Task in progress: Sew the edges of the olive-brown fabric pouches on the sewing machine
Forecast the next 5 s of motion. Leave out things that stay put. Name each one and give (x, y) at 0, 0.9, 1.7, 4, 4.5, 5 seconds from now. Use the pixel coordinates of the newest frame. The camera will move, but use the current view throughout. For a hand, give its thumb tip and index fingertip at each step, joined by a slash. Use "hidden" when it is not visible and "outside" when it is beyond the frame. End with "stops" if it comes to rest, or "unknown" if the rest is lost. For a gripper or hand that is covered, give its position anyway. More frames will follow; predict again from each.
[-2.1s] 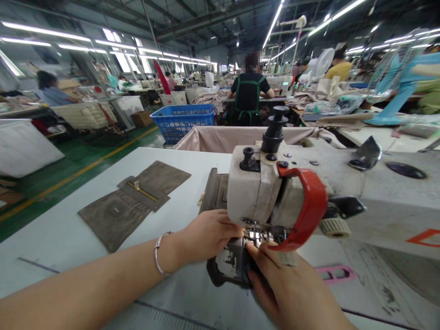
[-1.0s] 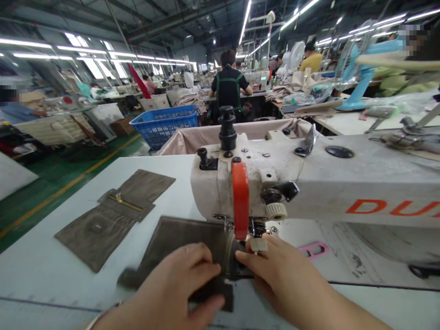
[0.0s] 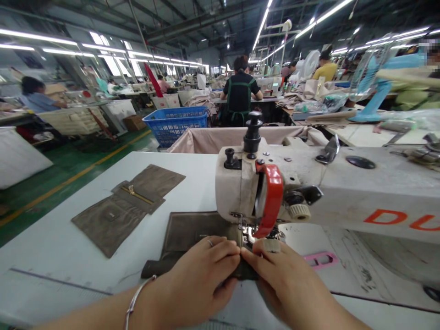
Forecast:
olive-brown fabric pouch: (198, 246) (200, 229) (201, 216) outside hidden hidden
olive-brown fabric pouch: (129, 205) (129, 205) (129, 205) (129, 205) (129, 205) (149, 291)
left hand: (234, 276)/(246, 263) (238, 255)/(243, 256) (237, 237)/(241, 240) outside (92, 257)/(97, 240) (164, 266)/(170, 243)
right hand: (262, 267)/(240, 254) (254, 265)/(242, 262) (257, 246)/(243, 242) unknown

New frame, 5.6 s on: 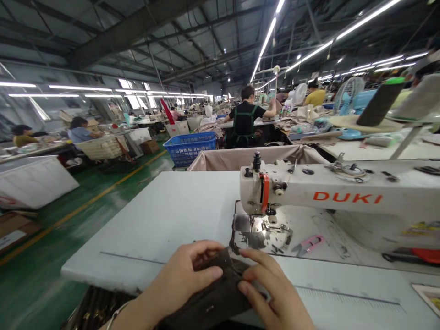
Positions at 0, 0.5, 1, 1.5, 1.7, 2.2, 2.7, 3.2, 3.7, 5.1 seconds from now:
olive-brown fabric pouch: (210, 295) (233, 302) (199, 290) (225, 237) (226, 236) (227, 235) (226, 233) (227, 231) (228, 229) (231, 220)
left hand: (220, 272)/(226, 261) (231, 279)/(229, 272) (227, 260)/(227, 262) (249, 227)/(254, 225) (247, 239)/(257, 231) (248, 238)/(258, 229) (247, 239)/(258, 230) (250, 251)/(258, 242) (249, 247)/(260, 238) (250, 244)/(257, 244)
right hand: (246, 285)/(242, 288) (260, 293)/(262, 303) unknown

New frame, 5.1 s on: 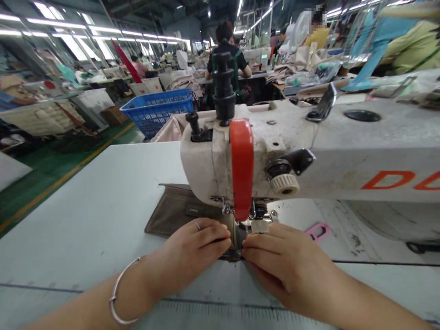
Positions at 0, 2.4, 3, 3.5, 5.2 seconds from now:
olive-brown fabric pouch: (191, 220) (189, 267) (195, 282) (199, 288) (204, 268)
left hand: (223, 250)/(234, 245) (225, 232)/(237, 233) unknown
right hand: (253, 261)/(244, 267) (249, 254)/(227, 247) (231, 278)/(238, 256) outside unknown

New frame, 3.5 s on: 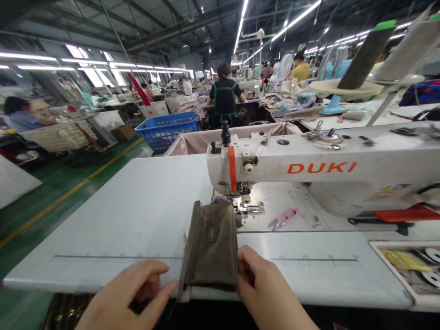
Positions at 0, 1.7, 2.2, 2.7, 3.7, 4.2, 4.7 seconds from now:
olive-brown fabric pouch: (211, 247) (213, 239) (212, 223) (212, 209) (211, 188) (208, 232) (204, 232)
left hand: (183, 286)/(178, 278) (233, 257)/(240, 231) unknown

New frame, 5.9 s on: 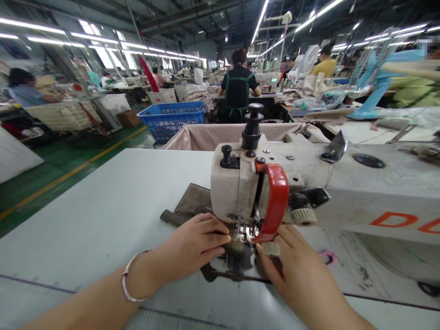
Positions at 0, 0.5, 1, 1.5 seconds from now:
left hand: (226, 250)/(233, 243) (236, 253)/(240, 252) (234, 234)/(240, 240) (231, 232)/(238, 237)
right hand: (264, 248)/(257, 247) (250, 259)/(239, 260) (253, 249)/(241, 245) (253, 246)/(241, 244)

